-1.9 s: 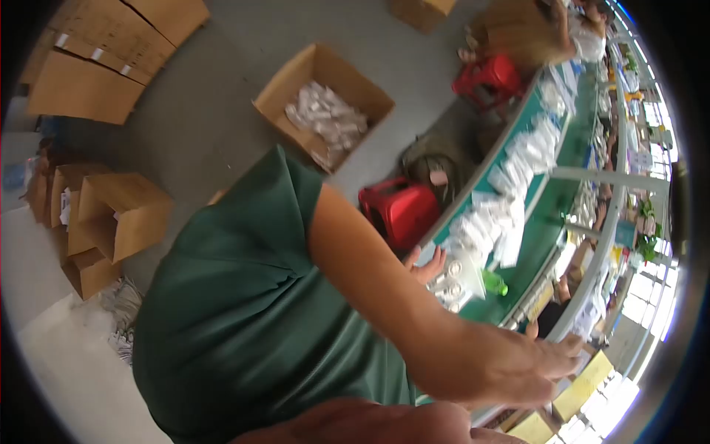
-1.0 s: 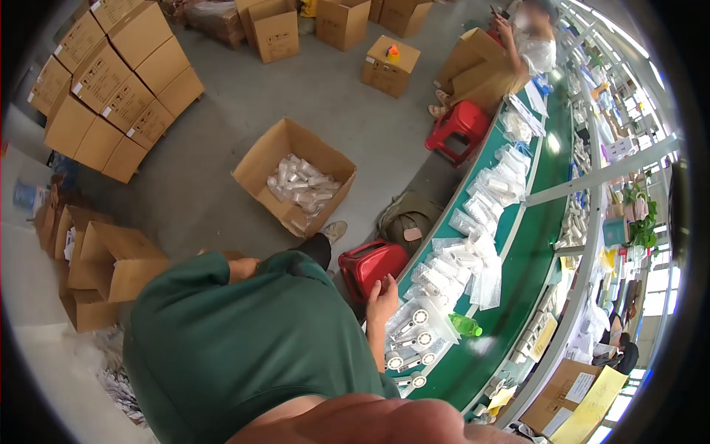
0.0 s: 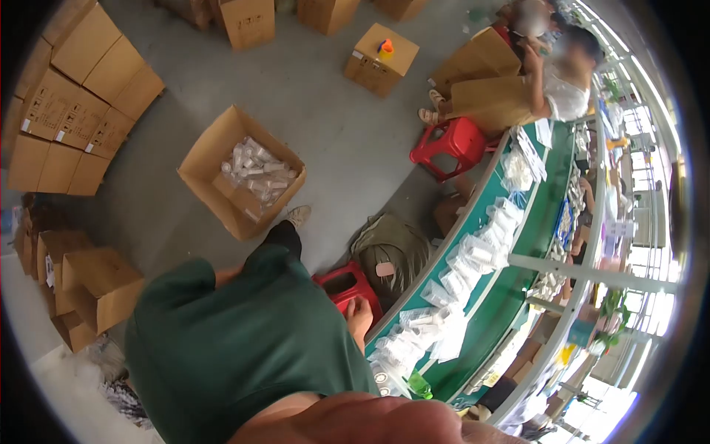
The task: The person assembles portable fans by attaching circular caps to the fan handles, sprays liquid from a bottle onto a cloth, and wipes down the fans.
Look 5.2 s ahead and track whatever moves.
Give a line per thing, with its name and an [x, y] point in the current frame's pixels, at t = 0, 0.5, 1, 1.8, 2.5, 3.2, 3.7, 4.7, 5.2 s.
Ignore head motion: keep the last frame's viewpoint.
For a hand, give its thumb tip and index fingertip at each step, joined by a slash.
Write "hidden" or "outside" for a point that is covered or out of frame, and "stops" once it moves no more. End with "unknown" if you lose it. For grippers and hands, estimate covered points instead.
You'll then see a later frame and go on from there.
left hand: [264, 245]/[265, 246] [285, 186]/[285, 189] [317, 101]/[315, 106] [269, 26]/[272, 30] [283, 8]/[281, 10] outside outside outside outside
right hand: [352, 300]/[358, 298] [391, 209]/[397, 209] [427, 106]/[431, 107] [354, 2]/[357, 3] outside outside [441, 8]/[440, 10] [476, 6]/[476, 7] [479, 2]/[478, 5]

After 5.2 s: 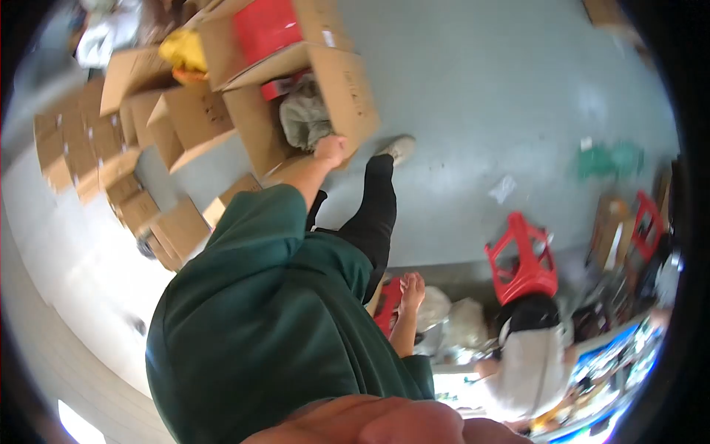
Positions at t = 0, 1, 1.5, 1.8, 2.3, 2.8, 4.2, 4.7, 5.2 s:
left hand: [342, 146]/[345, 145] [243, 275]/[247, 272] [227, 255]/[234, 252] [213, 246]/[220, 245] [189, 242]/[194, 239] [181, 240]/[185, 239] [137, 210]/[138, 204] [139, 199]/[140, 193] [155, 211]/[158, 203]
right hand: [412, 274]/[412, 271] [276, 199]/[282, 194] [173, 170]/[176, 160] [152, 176]/[155, 166] [155, 177]/[159, 170] [143, 177]/[146, 175] [170, 268]/[172, 267] [162, 253]/[165, 252] [158, 251]/[161, 251]

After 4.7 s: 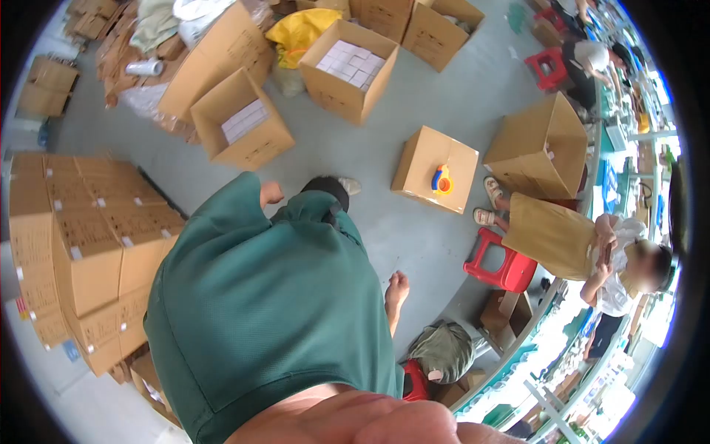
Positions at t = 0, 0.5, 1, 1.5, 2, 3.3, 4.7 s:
left hand: [282, 201]/[278, 196] [368, 147]/[364, 139] [328, 182]/[325, 180] [404, 265]/[406, 258] [453, 325]/[454, 319] [421, 428]/[424, 423] [393, 403]/[392, 397]
right hand: [394, 274]/[397, 273] [377, 288]/[377, 291] [459, 299]/[455, 299] outside outside outside outside

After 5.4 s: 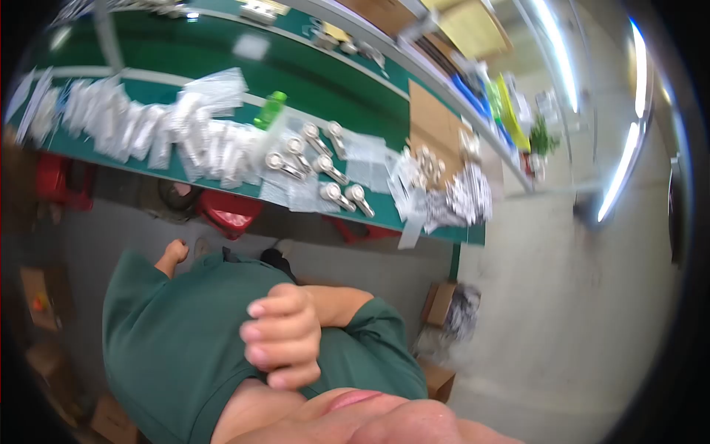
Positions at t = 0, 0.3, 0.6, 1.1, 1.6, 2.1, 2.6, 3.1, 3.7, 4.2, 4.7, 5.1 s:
bubble wrap pouch: [412, 230] [412, 230] [412, 230] [412, 230] [377, 263] [404, 259] [448, 204] [415, 178] [397, 182] stops
left hand: [186, 248]/[183, 244] [238, 244]/[232, 239] [291, 227]/[285, 223] [338, 262]/[337, 257] [319, 289]/[318, 288] [337, 290]/[335, 281] [406, 219]/[404, 201] [396, 184]/[394, 168] [396, 183]/[393, 174] [286, 198]/[279, 194] [281, 162]/[278, 154] [366, 176]/[367, 168]
right hand: [260, 361]/[275, 376] [364, 210]/[363, 208] [406, 250]/[399, 253] [338, 269]/[339, 274] [336, 258]/[337, 265] [361, 267]/[359, 270] [410, 231]/[411, 224] [408, 192]/[410, 190] [409, 186]/[411, 181] [372, 205]/[377, 205] [364, 198]/[365, 203] [402, 196]/[406, 195]

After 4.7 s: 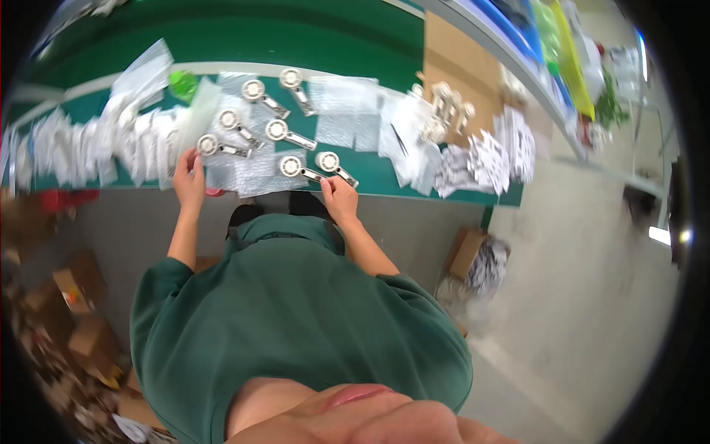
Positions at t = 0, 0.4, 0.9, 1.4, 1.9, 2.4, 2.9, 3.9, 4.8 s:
green plastic bottle: [183, 85] [183, 85] [183, 85] [183, 85] [183, 85] [183, 78] [194, 192] [250, 264] [228, 268]
white cloth: hidden hidden hidden [418, 159] [415, 165] [341, 101] [263, 142] [293, 207] [245, 185]
left hand: [198, 159]/[195, 149] [318, 155]/[320, 143] [403, 168]/[421, 162] [409, 151]/[416, 147] [388, 133]/[402, 117] [196, 86]/[170, 69] [213, 201]/[203, 145] [270, 231]/[282, 239] [228, 265]/[247, 260]
right hand: [325, 181]/[329, 185] [401, 159]/[408, 157] [404, 179]/[410, 183] [412, 170]/[418, 169] [434, 172]/[425, 159] [374, 102]/[359, 87] [295, 120]/[272, 104] [302, 187]/[292, 198] [241, 161]/[240, 182]

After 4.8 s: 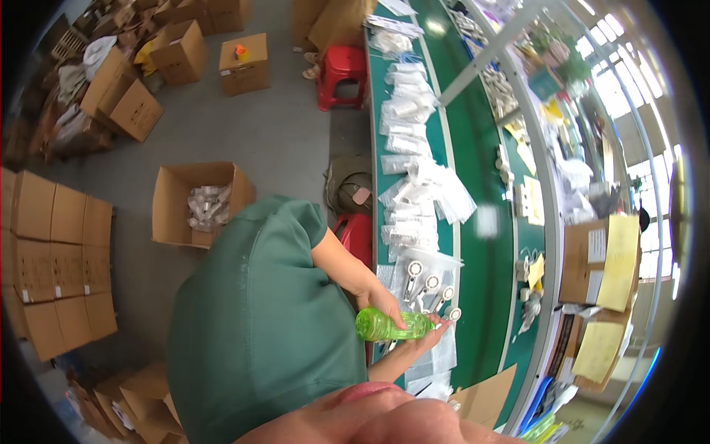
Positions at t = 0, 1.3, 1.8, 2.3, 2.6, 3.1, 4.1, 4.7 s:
green plastic bottle: [394, 325] [427, 315] [430, 321] [407, 308] [432, 322] [482, 244] [457, 233] [457, 233]
white cloth: [436, 325] [478, 332] [475, 335] [430, 316] [466, 345] [428, 363] [408, 332] [436, 374]
left hand: [405, 329]/[396, 337] [423, 326]/[434, 324] [432, 329]/[434, 329] [423, 317]/[409, 322] [437, 329]/[431, 328] [477, 255]/[486, 235] [407, 290]/[391, 281] [405, 288]/[391, 275]
right hand: [453, 322]/[439, 322] [500, 331]/[483, 331] [496, 334]/[480, 333] [444, 316]/[436, 315] [481, 345]/[470, 343] [440, 378]/[443, 368] [427, 362]/[429, 346] [431, 407]/[441, 379]

